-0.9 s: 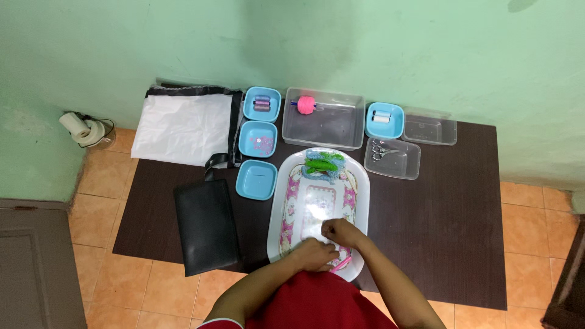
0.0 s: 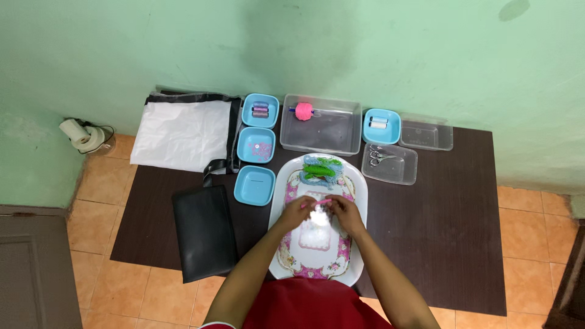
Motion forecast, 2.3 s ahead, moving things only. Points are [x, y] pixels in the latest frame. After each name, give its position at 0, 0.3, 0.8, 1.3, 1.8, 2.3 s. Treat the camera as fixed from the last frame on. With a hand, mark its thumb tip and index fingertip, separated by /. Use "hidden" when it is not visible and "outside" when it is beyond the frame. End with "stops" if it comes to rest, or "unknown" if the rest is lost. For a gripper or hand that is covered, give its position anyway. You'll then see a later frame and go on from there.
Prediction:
pink crochet hook: [320, 202] [318, 191] [313, 187] [293, 181] [292, 175] [300, 179]
green yarn skein: [319, 170] [319, 170] [319, 170] [318, 172] [329, 168] [327, 185]
left hand: [314, 208]/[316, 205] [311, 192]/[312, 189] [311, 186]/[316, 187] [304, 178]/[299, 184] [305, 172]/[304, 174] [317, 183]/[312, 179]
right hand: [330, 205]/[325, 199] [331, 196]/[329, 189] [328, 193]/[325, 191] [329, 181]/[330, 173] [337, 179]/[337, 175] [338, 190]/[335, 188]

